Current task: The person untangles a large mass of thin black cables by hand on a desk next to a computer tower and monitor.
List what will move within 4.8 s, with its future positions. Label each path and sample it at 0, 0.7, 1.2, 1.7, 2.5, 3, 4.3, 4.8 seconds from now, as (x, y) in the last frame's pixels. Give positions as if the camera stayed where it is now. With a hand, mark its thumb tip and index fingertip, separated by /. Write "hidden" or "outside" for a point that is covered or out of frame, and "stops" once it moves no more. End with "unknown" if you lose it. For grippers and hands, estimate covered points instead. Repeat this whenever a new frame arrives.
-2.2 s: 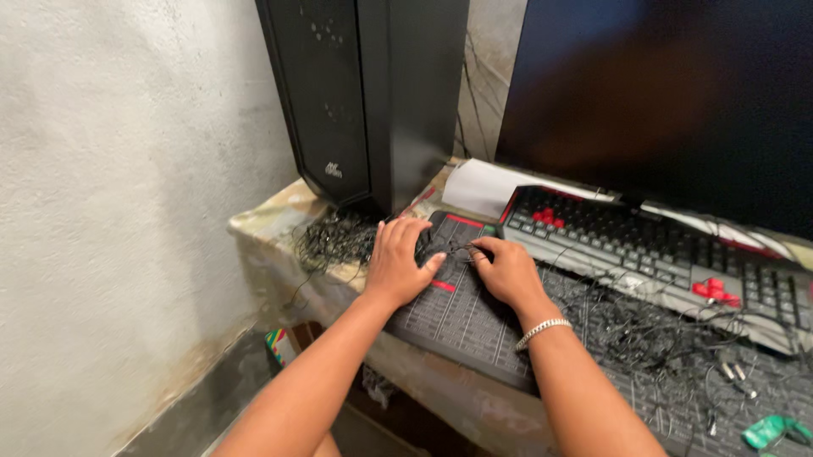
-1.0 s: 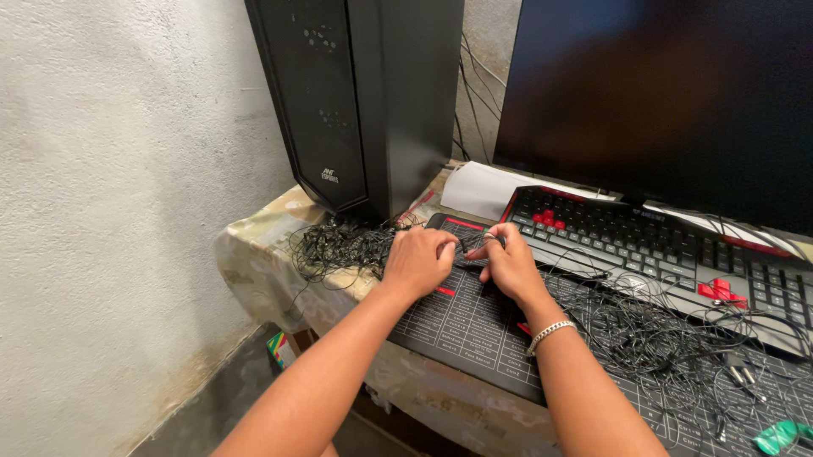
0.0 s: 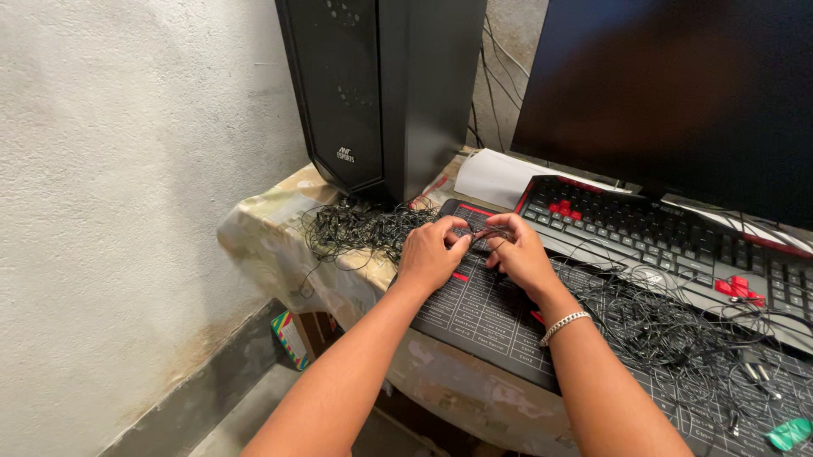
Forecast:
tangled mass of thin black cables: (371, 231) (366, 229) (369, 230) (371, 230) (371, 227) (366, 228) (342, 223) (374, 230)
left hand: (467, 239)/(463, 226) (452, 218)/(448, 215) (462, 224)/(461, 209) (462, 226)/(462, 215) (480, 250)/(482, 218) (464, 223)/(466, 218) (436, 222)/(436, 205) (469, 232)/(471, 229)
right hand: (490, 239)/(489, 222) (494, 242)/(493, 216) (494, 234)/(482, 229) (496, 238)/(486, 236) (512, 225)/(501, 221) (493, 228)/(485, 227) (538, 214)/(527, 209) (532, 212)/(523, 226)

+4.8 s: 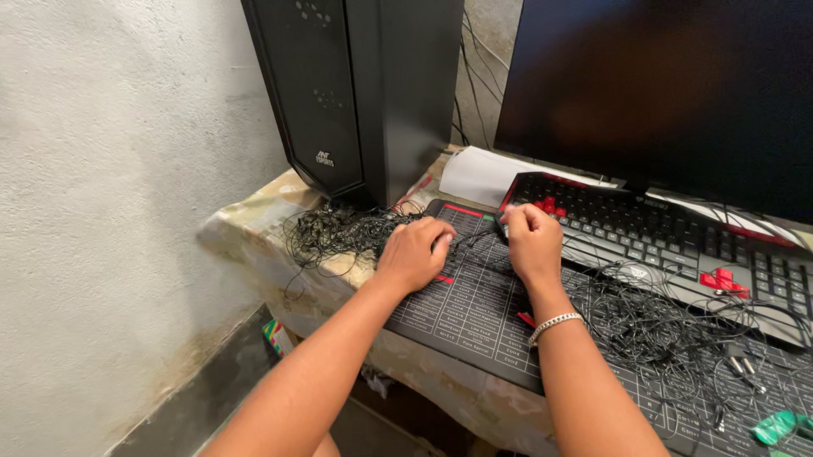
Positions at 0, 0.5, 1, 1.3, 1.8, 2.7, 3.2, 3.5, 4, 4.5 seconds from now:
left hand: (449, 234)/(451, 230) (448, 250)/(450, 235) (442, 235)/(449, 232) (442, 225)/(441, 220) (420, 213)/(419, 217) (455, 243)/(449, 226) (448, 236)/(444, 229) (452, 245)/(442, 240) (423, 215)/(423, 206) (451, 240)/(447, 227)
right hand: (511, 211)/(503, 225) (489, 233)/(494, 216) (450, 255)/(455, 241) (457, 236)/(462, 230) (488, 218)/(481, 221) (471, 238)/(468, 232) (466, 245)/(462, 234) (462, 247)/(463, 234) (490, 215)/(492, 215) (498, 212)/(499, 211)

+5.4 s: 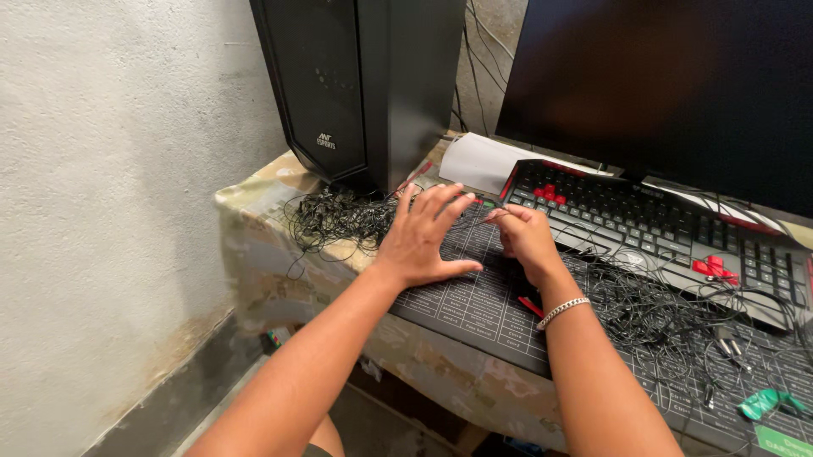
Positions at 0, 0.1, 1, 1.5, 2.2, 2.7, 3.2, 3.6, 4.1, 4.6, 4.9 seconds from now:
left hand: (475, 257)/(460, 191) (456, 245)/(455, 189) (454, 223)/(460, 195) (446, 222)/(442, 213) (441, 225)/(450, 214) (443, 224)/(449, 203) (434, 212)/(441, 200) (432, 202)/(437, 195) (440, 212)/(437, 209) (414, 193)/(414, 191) (412, 190)/(411, 189)
right hand: (496, 215)/(488, 222) (501, 215)/(495, 221) (501, 205)/(498, 228) (486, 231)/(485, 218) (474, 221)/(467, 210) (467, 227)/(466, 210) (458, 214)/(455, 204) (448, 213)/(448, 212) (474, 192)/(460, 203) (492, 198)/(475, 220) (491, 232)/(484, 220)

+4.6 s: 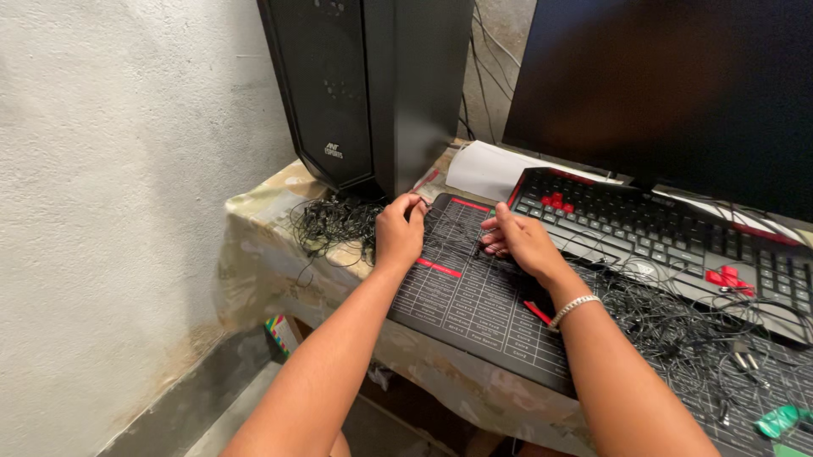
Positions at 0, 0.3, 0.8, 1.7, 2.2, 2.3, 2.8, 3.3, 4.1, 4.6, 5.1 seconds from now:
tangled mass of thin black cables: (344, 223) (344, 221) (354, 224) (358, 227) (356, 224) (355, 225) (355, 225) (323, 223) (366, 228) (359, 224) (346, 226)
left hand: (422, 202)/(423, 199) (421, 198)/(420, 197) (475, 249)/(474, 201) (468, 230)/(462, 228) (468, 231)/(466, 225) (464, 226)/(461, 221) (466, 238)/(461, 233) (409, 228)/(400, 203) (377, 124)/(393, 143) (337, 94)/(351, 109) (469, 268)/(459, 208)
right hand: (500, 206)/(483, 228) (499, 240)/(493, 229) (491, 236)/(490, 224) (479, 235)/(479, 226) (477, 235)/(479, 237) (478, 235)/(480, 236) (548, 190)/(538, 196) (557, 186)/(544, 192) (460, 281)/(468, 229) (499, 228)/(501, 218) (564, 203)/(563, 197)

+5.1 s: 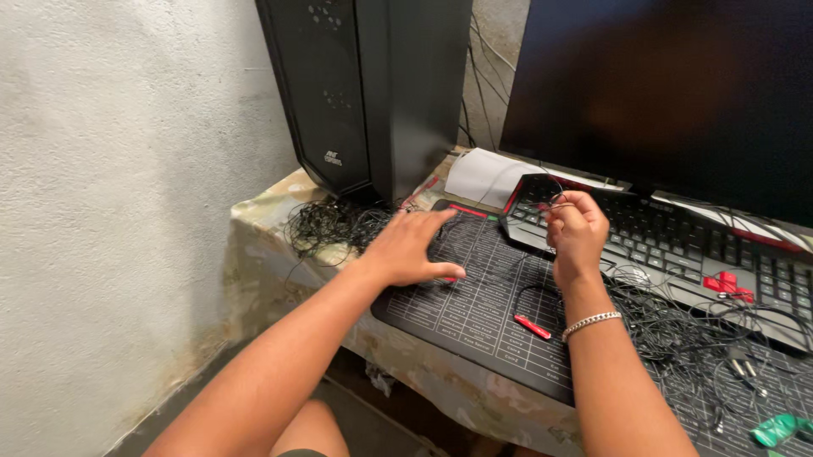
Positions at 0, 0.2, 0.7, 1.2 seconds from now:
left hand: (462, 270)/(453, 211) (434, 253)/(427, 215) (419, 236)/(413, 216) (419, 236)/(410, 218)
right hand: (559, 206)/(558, 200) (597, 202)/(594, 196) (598, 213)/(633, 196) (455, 223)/(453, 205)

